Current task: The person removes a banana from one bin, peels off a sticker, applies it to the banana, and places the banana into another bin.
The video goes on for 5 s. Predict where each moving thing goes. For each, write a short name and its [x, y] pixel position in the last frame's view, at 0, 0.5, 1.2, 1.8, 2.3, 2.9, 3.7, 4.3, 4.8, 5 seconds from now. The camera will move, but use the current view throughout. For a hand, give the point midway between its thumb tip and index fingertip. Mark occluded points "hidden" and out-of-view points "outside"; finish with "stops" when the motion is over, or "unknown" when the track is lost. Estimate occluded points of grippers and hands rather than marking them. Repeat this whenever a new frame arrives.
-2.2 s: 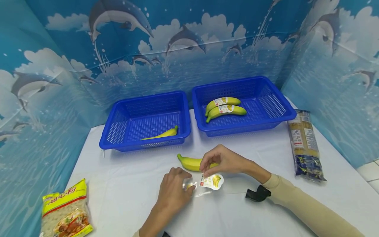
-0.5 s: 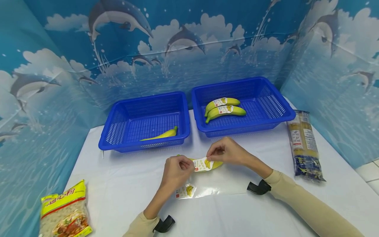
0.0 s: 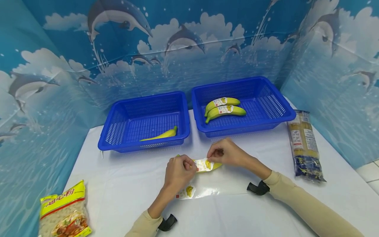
yellow banana: [198, 165] [198, 165] [199, 166] [200, 166] [202, 165] [213, 161] [236, 146] [232, 121] [225, 111] [223, 110]
white banana label sticker: [204, 165] [205, 166] [204, 167] [203, 166] [207, 165] [220, 159] [244, 141] [241, 117] [231, 108] [228, 108]
left hand: [199, 167] [201, 165] [205, 166] [204, 167] [207, 166] [214, 157] [207, 132] [206, 129] stops
right hand: [214, 161] [213, 163] [212, 167] [213, 167] [212, 165] [223, 160] [247, 141] [244, 116] [235, 107] [233, 107]

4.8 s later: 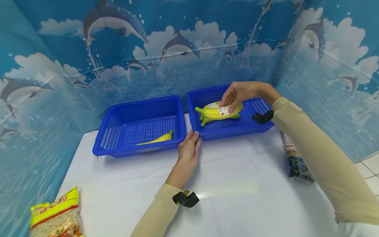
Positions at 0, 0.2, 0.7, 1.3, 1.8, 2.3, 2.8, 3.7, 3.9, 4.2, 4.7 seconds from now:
yellow banana: [220, 113] [218, 113] [221, 120] [220, 125] stops
yellow banana: [158, 140] [158, 140] [158, 140] [158, 140] [158, 140] [158, 140] [158, 140] [158, 140] [158, 140] [133, 135] [131, 136]
white banana label sticker: [226, 111] [223, 111] [224, 119] [227, 124] stops
left hand: [202, 132] [202, 132] [202, 132] [201, 131] [201, 131] [201, 141] [186, 142] [100, 137] stops
right hand: [230, 110] [228, 110] [229, 118] [229, 120] [228, 117] [216, 109] [197, 115] [164, 128] [158, 131] [153, 130] [151, 117]

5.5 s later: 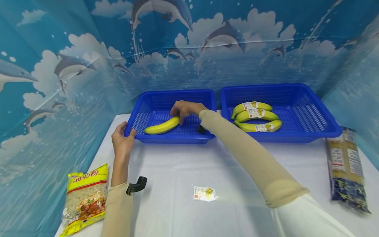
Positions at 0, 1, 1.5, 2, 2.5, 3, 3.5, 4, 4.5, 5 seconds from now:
yellow banana: [163, 128] [167, 123] [175, 117] [184, 119] [195, 134] [210, 156] [231, 174] [234, 176] stops
left hand: [135, 126] [134, 126] [134, 126] [133, 127] [130, 129] [131, 130] [131, 131] [131, 131] [131, 131] [123, 128]
right hand: [181, 120] [183, 118] [191, 111] [203, 113] [215, 126] [233, 146] [253, 163] [255, 168] stops

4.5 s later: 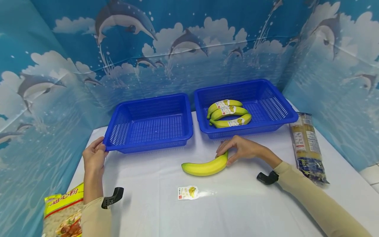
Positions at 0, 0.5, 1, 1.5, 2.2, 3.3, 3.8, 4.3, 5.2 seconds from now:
white banana label sticker: [188, 193] [188, 193] [188, 193] [188, 193] [189, 191] [193, 193] [200, 189] [202, 188] [205, 189]
clear sticker backing strip: [220, 190] [220, 190] [220, 190] [220, 190] [221, 191] [222, 201] [224, 193] [221, 186] [225, 189]
left hand: [108, 140] [98, 138] [154, 149] [186, 191] [188, 190] [194, 192] [196, 183] [200, 182] [203, 182]
right hand: [227, 160] [227, 161] [227, 161] [224, 161] [214, 198] [200, 193] [203, 187] [205, 185] [206, 187]

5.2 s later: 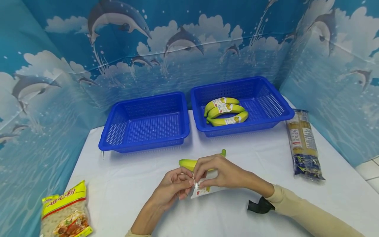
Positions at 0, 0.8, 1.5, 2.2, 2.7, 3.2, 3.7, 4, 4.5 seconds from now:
white banana label sticker: [202, 188] [204, 186] [210, 183] [210, 180] [202, 168] [202, 164] stops
clear sticker backing strip: [221, 187] [224, 188] [225, 197] stops
left hand: [199, 180] [201, 186] [198, 190] [204, 181] [199, 171] [199, 166] [198, 168] [199, 167] [205, 166]
right hand: [202, 186] [204, 182] [206, 173] [205, 171] [212, 163] [213, 159] [213, 159] [213, 160] [212, 164]

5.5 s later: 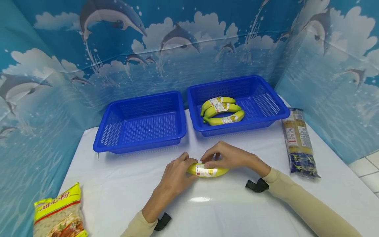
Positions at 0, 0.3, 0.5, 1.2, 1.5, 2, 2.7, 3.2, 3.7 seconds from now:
yellow banana: [207, 170] [214, 171] [218, 171] [234, 167] [241, 166] [249, 149] [248, 96] [243, 95] [245, 100]
white banana label sticker: [206, 170] [210, 171] [213, 170] [232, 167] [240, 164] [247, 147] [244, 92] [240, 90] [243, 97]
left hand: [203, 169] [207, 169] [209, 167] [205, 139] [202, 132] [203, 129] stops
right hand: [209, 165] [212, 168] [215, 167] [234, 162] [242, 159] [249, 142] [249, 87] [245, 89] [249, 97]

